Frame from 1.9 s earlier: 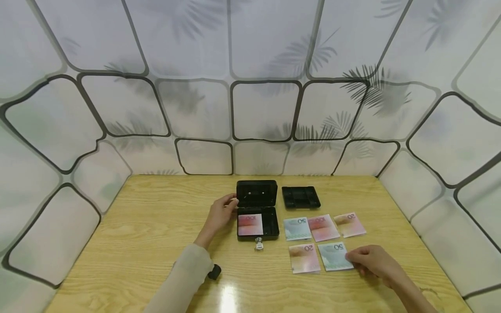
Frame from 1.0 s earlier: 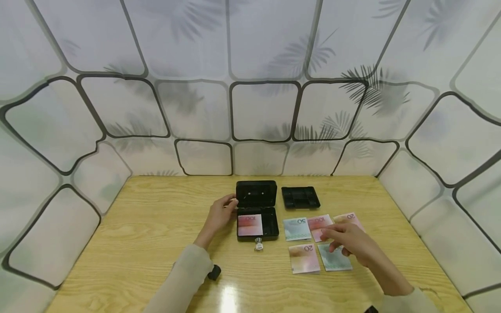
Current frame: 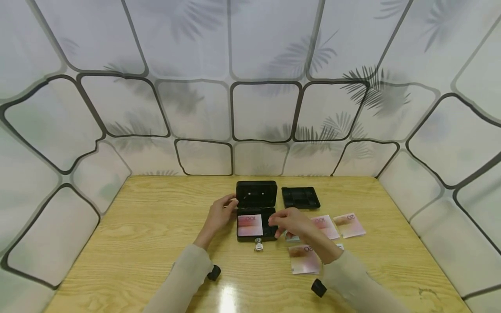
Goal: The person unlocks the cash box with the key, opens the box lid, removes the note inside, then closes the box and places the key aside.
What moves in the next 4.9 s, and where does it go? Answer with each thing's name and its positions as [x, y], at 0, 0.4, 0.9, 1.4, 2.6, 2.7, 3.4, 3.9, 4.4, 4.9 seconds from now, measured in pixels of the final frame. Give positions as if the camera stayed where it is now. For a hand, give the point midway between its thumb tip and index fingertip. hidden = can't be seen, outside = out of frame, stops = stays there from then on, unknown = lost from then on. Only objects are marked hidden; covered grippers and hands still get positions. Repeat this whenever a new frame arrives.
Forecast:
pink 100 banknote: [250, 225] [250, 225] [250, 225] [250, 223] [250, 220] [250, 219] [255, 213] [263, 209] [281, 207] [304, 206]
right hand: [270, 218] [264, 220] [260, 224] [259, 220] [255, 222] [256, 222] [262, 217] [272, 214] [295, 213] [318, 213]

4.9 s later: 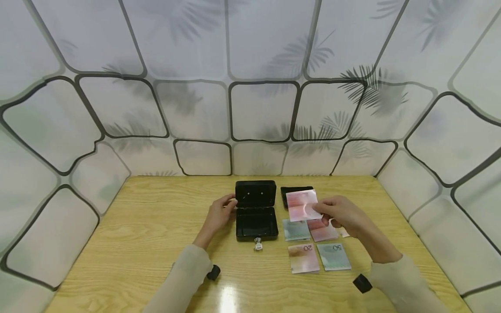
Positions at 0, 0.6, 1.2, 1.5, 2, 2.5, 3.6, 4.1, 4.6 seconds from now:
pink 100 banknote: [303, 205] [335, 211] [365, 226] [370, 234] [365, 250] [362, 253] stops
right hand: [317, 212] [356, 220] [387, 234] [388, 241] [383, 255] [376, 259] [377, 249] [362, 218] [333, 195]

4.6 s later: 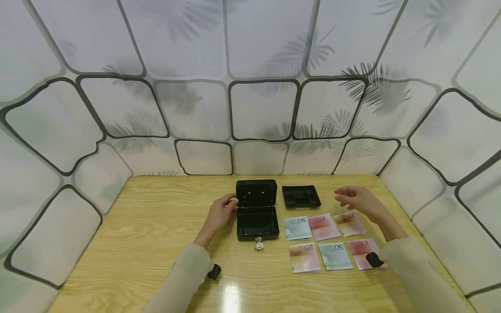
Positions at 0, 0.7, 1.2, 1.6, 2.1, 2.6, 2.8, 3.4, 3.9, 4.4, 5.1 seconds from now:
black plastic coin tray: [301, 197] [301, 197] [301, 196] [301, 197] [301, 197] [303, 195] [304, 193] [305, 196] [294, 210] [275, 219] [258, 222]
right hand: [334, 194] [315, 191] [309, 195] [308, 197] [309, 197] [311, 196] [312, 194] [314, 197] [304, 209] [286, 218] [271, 218]

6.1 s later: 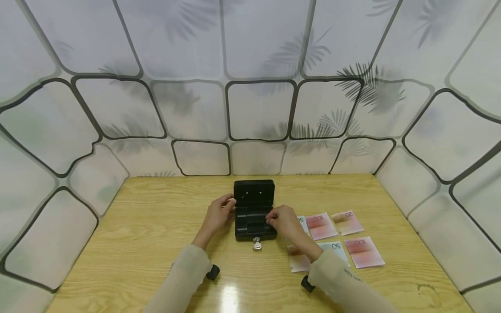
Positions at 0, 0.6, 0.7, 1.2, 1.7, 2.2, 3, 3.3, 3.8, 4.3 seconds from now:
left hand: [235, 197] [235, 198] [236, 198] [235, 197] [232, 194] [231, 184] [234, 182] [234, 183] [236, 189] [237, 198]
right hand: [267, 220] [267, 220] [267, 220] [267, 220] [275, 203] [277, 184] [272, 181] [272, 182] [273, 188] [273, 197]

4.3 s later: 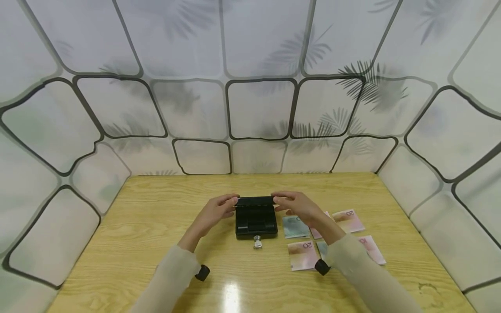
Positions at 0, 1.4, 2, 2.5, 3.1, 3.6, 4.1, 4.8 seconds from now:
left hand: [238, 197] [240, 220] stops
right hand: [273, 196] [273, 221] [273, 223] [275, 223] [265, 239] [254, 249] stops

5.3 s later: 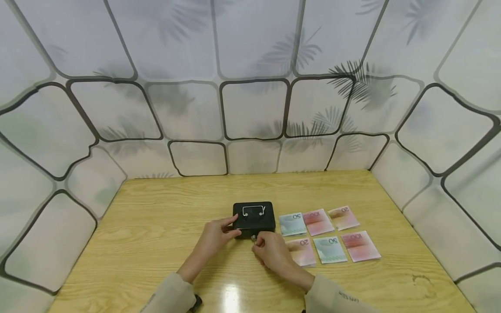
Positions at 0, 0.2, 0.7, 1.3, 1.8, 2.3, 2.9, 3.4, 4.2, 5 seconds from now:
small silver key: [254, 241] [254, 241] [254, 240] [254, 240] [255, 240] [255, 240] [254, 241] [254, 241] [254, 240] [253, 261]
right hand: [255, 248] [256, 248] [257, 248] [258, 248] [256, 249] [257, 247] [258, 247] [258, 247] [256, 246] [255, 266]

